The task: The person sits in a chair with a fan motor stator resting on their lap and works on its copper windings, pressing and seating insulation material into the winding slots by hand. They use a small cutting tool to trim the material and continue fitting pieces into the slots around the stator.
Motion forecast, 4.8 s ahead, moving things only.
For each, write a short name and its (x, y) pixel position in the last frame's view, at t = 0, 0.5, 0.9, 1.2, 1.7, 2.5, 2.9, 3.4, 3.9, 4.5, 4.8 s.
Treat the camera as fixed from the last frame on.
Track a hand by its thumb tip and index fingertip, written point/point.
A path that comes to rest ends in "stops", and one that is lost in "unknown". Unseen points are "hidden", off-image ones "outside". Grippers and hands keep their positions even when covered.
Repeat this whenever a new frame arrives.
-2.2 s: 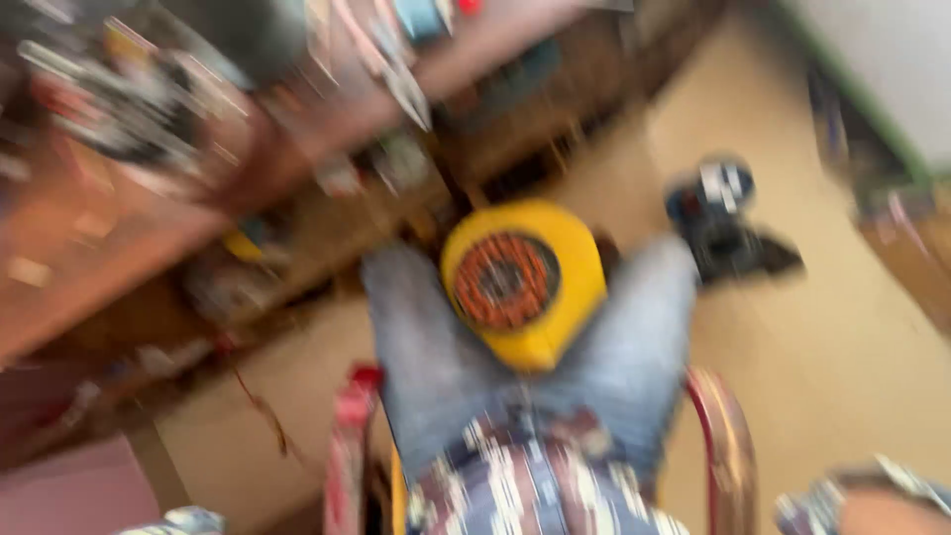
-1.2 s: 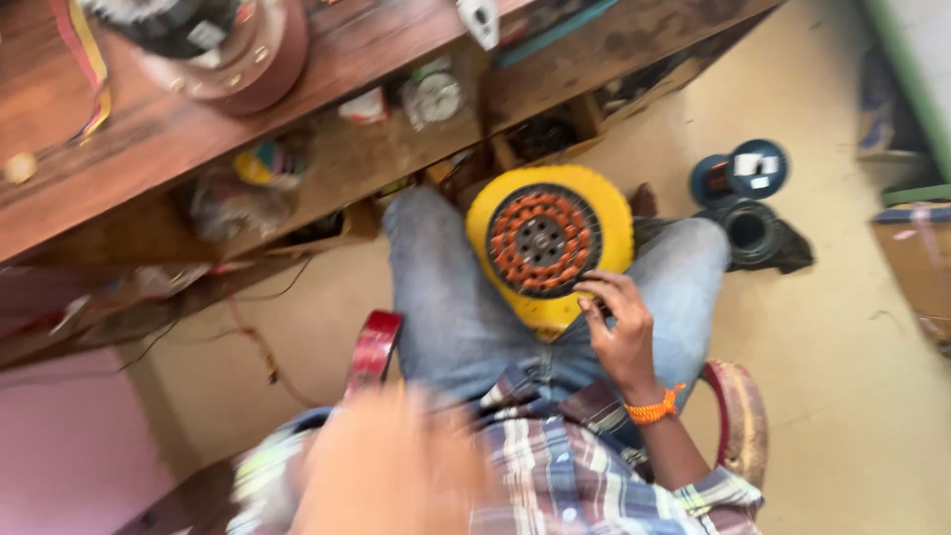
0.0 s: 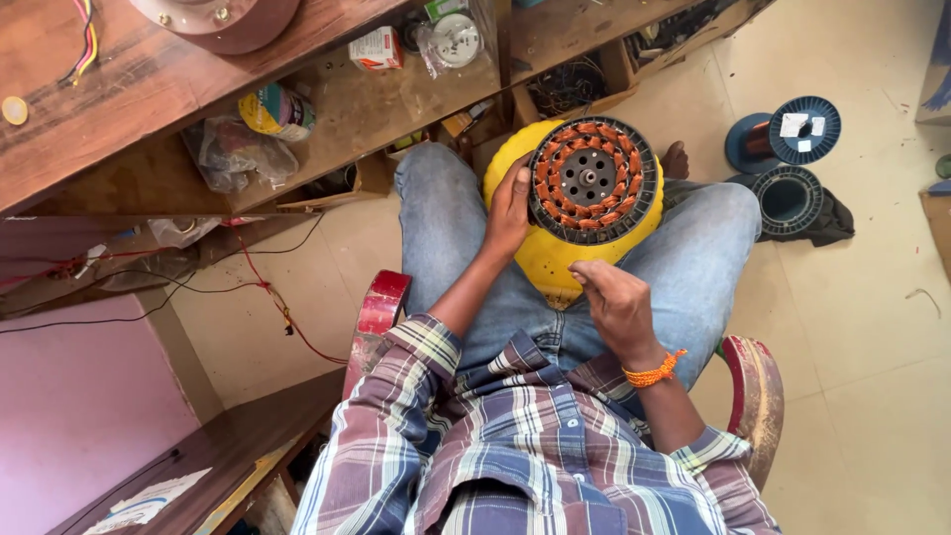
steel scissors: outside outside outside outside outside (603, 217) (619, 284) (738, 290) (681, 296) (581, 256) (619, 266)
left hand: (531, 149)/(544, 128) (491, 161)/(501, 147) outside (466, 103)/(469, 78) (465, 281)/(469, 272) (521, 296)/(497, 224) (622, 291)/(643, 294) (532, 256)/(537, 254) (557, 247)/(569, 250) (543, 284)/(560, 291) (561, 289)/(563, 264)
right hand: (579, 275)/(577, 266) (642, 316)/(639, 289) unknown

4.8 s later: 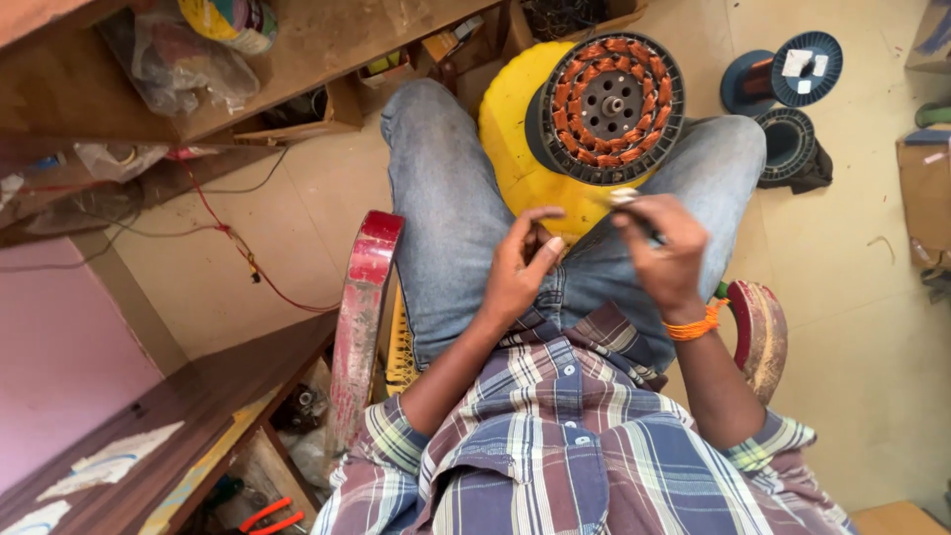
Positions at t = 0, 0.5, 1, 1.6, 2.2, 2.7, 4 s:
steel scissors: (632, 211) (594, 216) (617, 205) (574, 213) (613, 215) (577, 217) (676, 230)
left hand: (562, 235)/(563, 209) (560, 211)/(574, 217) (566, 196)/(581, 197) (561, 218)/(574, 219) (552, 214)/(553, 214) (542, 210)/(552, 225) (548, 210)/(558, 201)
right hand: (619, 217)/(617, 204) (601, 218)/(599, 201) (619, 208)/(619, 194) (596, 218)/(585, 202) (613, 218)/(614, 205) (589, 220)/(580, 204) (661, 237)/(659, 220)

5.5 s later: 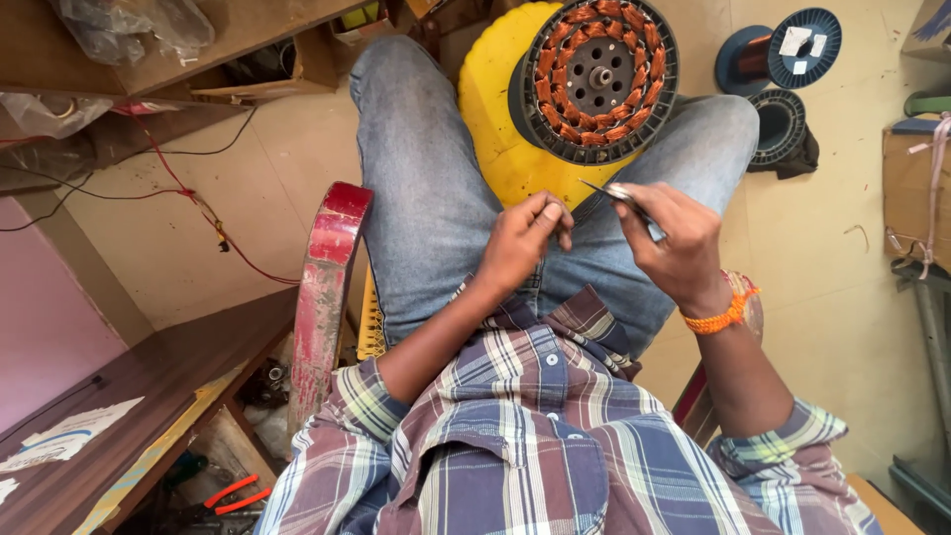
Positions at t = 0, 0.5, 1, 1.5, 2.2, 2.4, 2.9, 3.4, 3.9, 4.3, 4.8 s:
copper-wound fan stator on dark spool: (599, 79) (599, 79) (599, 79) (599, 79) (599, 79) (599, 79) (599, 79) (599, 79) (596, 68) (598, 62) (582, 65)
steel scissors: (627, 204) (601, 188) (574, 215) (624, 227) (629, 203) (610, 209) (602, 222) (867, 109) outside outside outside
left hand: (558, 201)/(564, 216) (543, 198)/(553, 220) (541, 198)/(550, 217) (540, 195)/(549, 213) (551, 205)/(564, 227) (549, 201)/(563, 222) (540, 203)/(553, 219) (508, 121)/(513, 94) outside outside outside
right hand: (621, 203)/(619, 188) (596, 205)/(585, 189) (576, 221)/(567, 202) (617, 225)/(620, 206) (611, 203)/(589, 183) (600, 209)/(580, 190) (594, 218)/(576, 200) (876, 26)/outside unknown

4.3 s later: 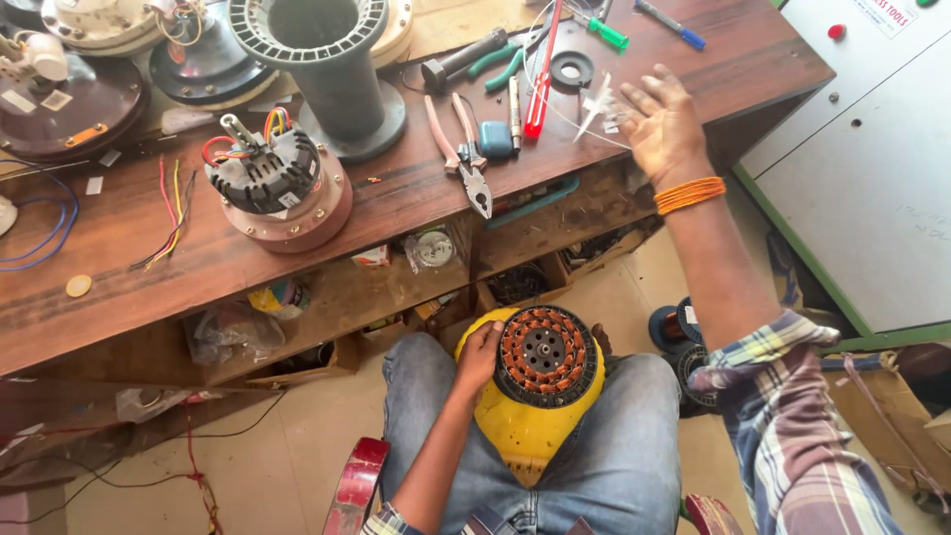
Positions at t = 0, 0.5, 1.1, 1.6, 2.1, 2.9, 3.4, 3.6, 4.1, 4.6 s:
copper-wound fan stator on dark spool: (544, 352) (537, 354) (514, 383) (527, 393) (535, 399) stops
steel scissors: (599, 108) (562, 147) (560, 159) (558, 170) hidden hidden hidden hidden hidden hidden
left hand: (511, 295)/(525, 306) (494, 306)/(500, 310) (465, 396)/(469, 390) (478, 372)/(477, 353) (493, 376)/(488, 355) (581, 427)/(580, 410) (582, 431)/(581, 407) (584, 433)/(581, 408) (582, 426)/(581, 419) (579, 424)/(582, 416)
right hand: (640, 50)/(639, 31) (563, 127)/(549, 118) (677, 375)/(665, 373) (592, 409)/(589, 374) (590, 431)/(592, 434) (606, 411)/(600, 425) (604, 405)/(598, 422) (606, 406)/(600, 423) (608, 410)/(601, 426) (614, 413)/(609, 420)

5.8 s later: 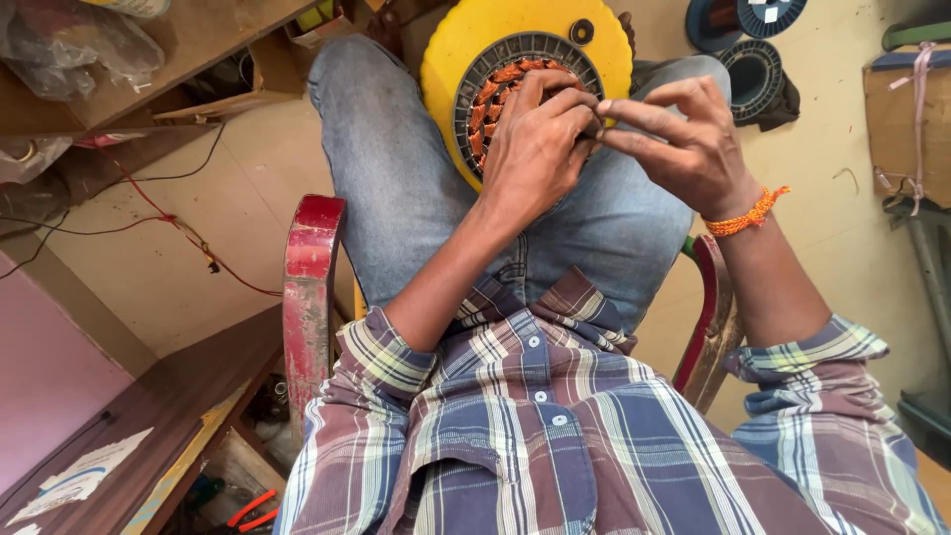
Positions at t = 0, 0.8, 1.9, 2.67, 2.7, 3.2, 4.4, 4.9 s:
right hand: (627, 138)/(608, 138) (628, 133)/(608, 142) (591, 155)/(602, 135) (598, 145)/(610, 139) (600, 142)/(611, 137) (593, 169)/(609, 133) (608, 149)/(615, 134) (622, 125)/(614, 136)

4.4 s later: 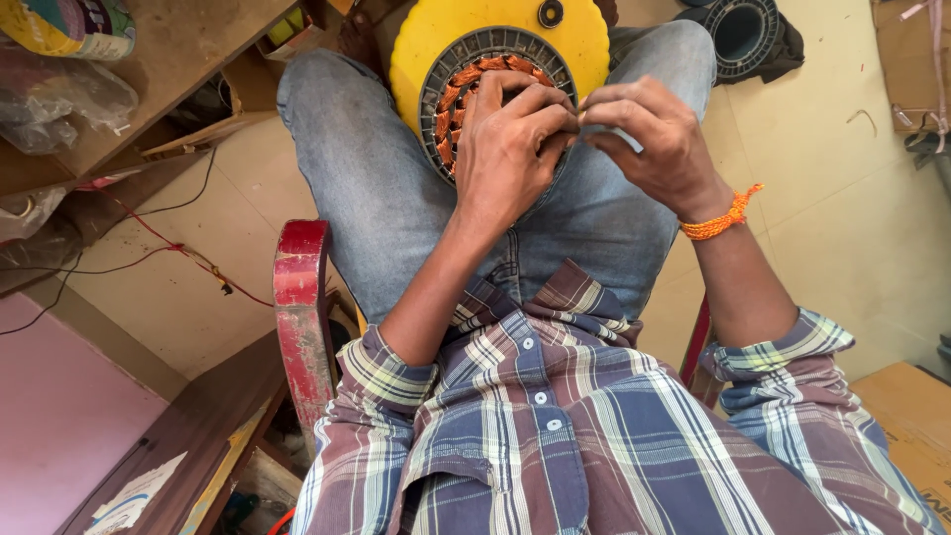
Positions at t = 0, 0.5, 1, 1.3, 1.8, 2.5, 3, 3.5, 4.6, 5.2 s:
right hand: (589, 133)/(593, 117) (604, 105)/(597, 116) (576, 139)/(588, 125) (580, 142)/(590, 135) (600, 137)/(595, 111) (596, 119)/(585, 137) (577, 141)/(583, 139) (572, 145)/(583, 130) (586, 121)/(573, 143) (566, 145)/(578, 134)

